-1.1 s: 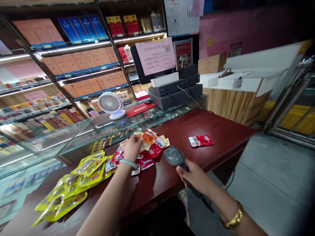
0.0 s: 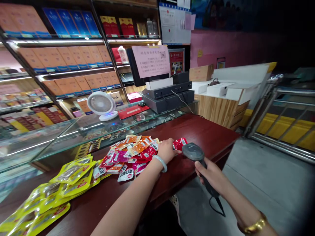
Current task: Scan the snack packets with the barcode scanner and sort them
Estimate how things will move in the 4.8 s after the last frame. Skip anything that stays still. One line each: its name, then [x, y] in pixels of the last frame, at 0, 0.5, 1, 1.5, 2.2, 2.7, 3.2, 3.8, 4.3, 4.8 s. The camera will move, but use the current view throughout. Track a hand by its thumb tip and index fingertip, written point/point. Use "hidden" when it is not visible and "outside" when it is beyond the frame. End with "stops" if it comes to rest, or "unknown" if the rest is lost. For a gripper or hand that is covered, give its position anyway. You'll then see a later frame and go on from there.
gray barcode scanner: [198, 159] [164, 168] [169, 166] [170, 158] [175, 159] [167, 162] stops
orange snack packet: [141, 146] [141, 146] [141, 146] [148, 133] [168, 133] stops
red snack packet: [179, 144] [133, 152] hidden hidden hidden hidden hidden hidden hidden hidden
red snack packet: hidden hidden hidden hidden hidden [151, 138] [160, 141] [168, 146] stops
orange snack packet: hidden hidden hidden hidden hidden hidden hidden hidden [142, 131] [152, 137]
left hand: [178, 151]/[173, 144] [131, 159]/[126, 155] [144, 152]/[137, 149] [143, 135]/[144, 134] [154, 144]/[150, 142] [150, 137]/[149, 137] [156, 137]/[156, 132] [146, 145]/[139, 143] [141, 135]/[142, 134] unknown
right hand: [194, 160]/[196, 167] [159, 171]/[164, 175] [165, 170]/[169, 173] [166, 161]/[170, 165] [171, 158]/[176, 165] [164, 162]/[167, 168] [166, 164]/[168, 170] stops

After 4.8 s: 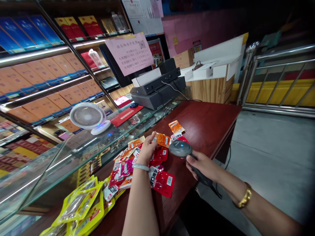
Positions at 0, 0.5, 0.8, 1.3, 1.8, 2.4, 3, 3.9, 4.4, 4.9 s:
gray barcode scanner: [186, 155] [189, 151] [193, 149] [197, 140] [192, 142] [187, 144] [199, 145] [202, 143] [199, 150] [204, 146]
orange snack packet: [158, 134] [172, 136] [192, 123] stops
orange snack packet: hidden hidden hidden [162, 138] [162, 138] [161, 139] [177, 133] stops
red snack packet: hidden hidden hidden hidden [168, 154] [168, 154] [168, 154] [168, 154] [173, 148] [182, 125]
right hand: [186, 156]/[185, 161] [189, 151]/[187, 158] [193, 148]/[191, 155] [197, 138]/[194, 146] [191, 141]/[191, 148] [184, 145]/[188, 150] [197, 146]/[201, 152] [199, 143]/[202, 148] [197, 152]/[201, 157] [203, 147]/[209, 154]

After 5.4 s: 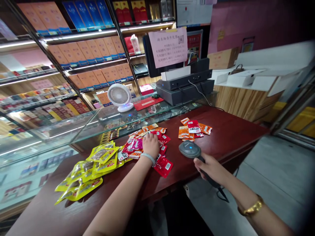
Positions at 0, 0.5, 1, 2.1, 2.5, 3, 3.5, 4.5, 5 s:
gray barcode scanner: [194, 156] [190, 153] [198, 151] [197, 181] [209, 171] [204, 173] [204, 179] [209, 176] [204, 176]
red snack packet: [163, 140] [169, 145] [177, 133] [196, 132] stops
red snack packet: [163, 166] [163, 166] [163, 166] [170, 165] [188, 150] [200, 145] [200, 145] [200, 145] hidden
red snack packet: hidden hidden hidden [158, 152] [158, 152] [163, 153] [171, 157] [191, 139] [197, 144]
left hand: [162, 142]/[156, 140] [166, 147]/[160, 142] [173, 136]/[170, 133] [164, 171]/[162, 162] [181, 155]/[180, 148] [170, 158]/[163, 147] [169, 155]/[165, 146] [190, 144]/[181, 135] [162, 160]/[153, 149]
right hand: [193, 158]/[197, 164] [188, 154]/[191, 159] [195, 152]/[198, 157] [197, 187]/[198, 189] [208, 178]/[210, 186] [202, 177]/[206, 185] [203, 185]/[203, 188] [207, 181]/[209, 188] [201, 181]/[205, 187]

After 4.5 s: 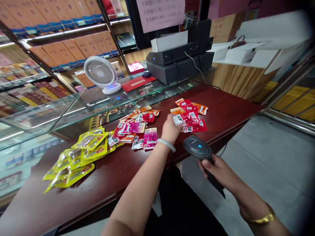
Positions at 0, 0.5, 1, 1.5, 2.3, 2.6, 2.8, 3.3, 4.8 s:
gray barcode scanner: [203, 155] [198, 156] [189, 152] [193, 151] [186, 154] [181, 156] [177, 159] [167, 159] [180, 139]
red snack packet: [186, 120] [192, 125] [192, 125] [192, 125] [192, 125] [192, 125] [192, 125] [192, 125] hidden
magenta snack packet: [150, 138] [152, 137] [164, 141] [171, 129] [187, 117] stops
red snack packet: hidden hidden hidden [138, 142] [139, 143] [140, 153] [140, 156] [143, 154] [187, 106]
red snack packet: hidden hidden hidden hidden hidden [142, 137] [142, 137] [142, 137] [157, 133]
left hand: [185, 126]/[176, 116] [155, 143]/[146, 133] [163, 152]/[155, 145] [168, 133]/[167, 129] [152, 164]/[148, 149] [142, 159]/[133, 156] [141, 164]/[130, 161] [142, 162]/[133, 156] [154, 132]/[149, 127]
right hand: [201, 160]/[202, 165] [195, 160]/[198, 164] [186, 158]/[189, 160] [191, 155]/[192, 159] [184, 159]/[187, 163] [179, 162]/[183, 165] [174, 166]/[178, 166] [163, 167]/[167, 167] [178, 142]/[181, 145]

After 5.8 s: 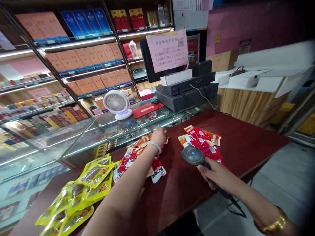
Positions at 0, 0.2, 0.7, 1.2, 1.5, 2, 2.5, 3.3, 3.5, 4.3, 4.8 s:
gray barcode scanner: [198, 162] [194, 160] [195, 166] [201, 172] [207, 165] [214, 163] [213, 168] [210, 175] [209, 171] [213, 175] [203, 179]
orange snack packet: hidden hidden [153, 144] [160, 145] [174, 148] [203, 135] [205, 137] [205, 137] [205, 137] hidden hidden
orange snack packet: hidden hidden hidden hidden hidden [162, 141] [163, 141] [169, 139] [180, 139] [198, 132] [198, 132]
left hand: [165, 133]/[165, 132] [153, 136]/[153, 137] [152, 148]/[154, 142] [151, 149]/[160, 142] [165, 157]/[174, 150] [192, 144]/[199, 137] [161, 147]/[157, 143] [162, 138]/[163, 141] [174, 138]/[175, 142] [160, 155]/[155, 149] [158, 150]/[155, 147]
right hand: [195, 165]/[200, 169] [191, 162]/[196, 167] [192, 170]/[197, 174] [200, 176]/[203, 179] [208, 168]/[207, 173] [215, 164]/[215, 172] [214, 170]/[214, 177] [213, 181]/[210, 182] [211, 176]/[210, 179] [213, 180]/[212, 184] [204, 184]/[205, 187]

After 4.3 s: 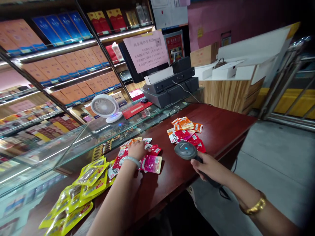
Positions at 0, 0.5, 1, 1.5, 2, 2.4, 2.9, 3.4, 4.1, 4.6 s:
gray barcode scanner: [191, 156] [183, 160] [180, 161] [181, 165] [173, 168] [172, 166] [171, 165] stops
red snack packet: [153, 149] [153, 143] [153, 142] [159, 140] [159, 140] [159, 140] [159, 140] [159, 140] hidden hidden
magenta snack packet: [152, 164] [152, 164] [152, 164] [152, 165] [148, 156] [153, 146] stops
red snack packet: hidden hidden hidden hidden hidden hidden [153, 153] [150, 155] [154, 143] [162, 136]
left hand: [150, 149]/[146, 144] [148, 144]/[145, 142] [149, 142]/[147, 141] [155, 160]/[154, 152] [153, 155]/[151, 151] [152, 145]/[152, 137] [155, 160]/[147, 149] [150, 158]/[144, 154] [154, 151]/[150, 145] [159, 157]/[156, 148]
right hand: [189, 160]/[192, 164] [181, 163]/[185, 167] [177, 164]/[182, 169] [177, 169]/[182, 172] [169, 175]/[175, 175] [168, 170]/[174, 173] [168, 170]/[175, 174] [167, 170]/[174, 173] stops

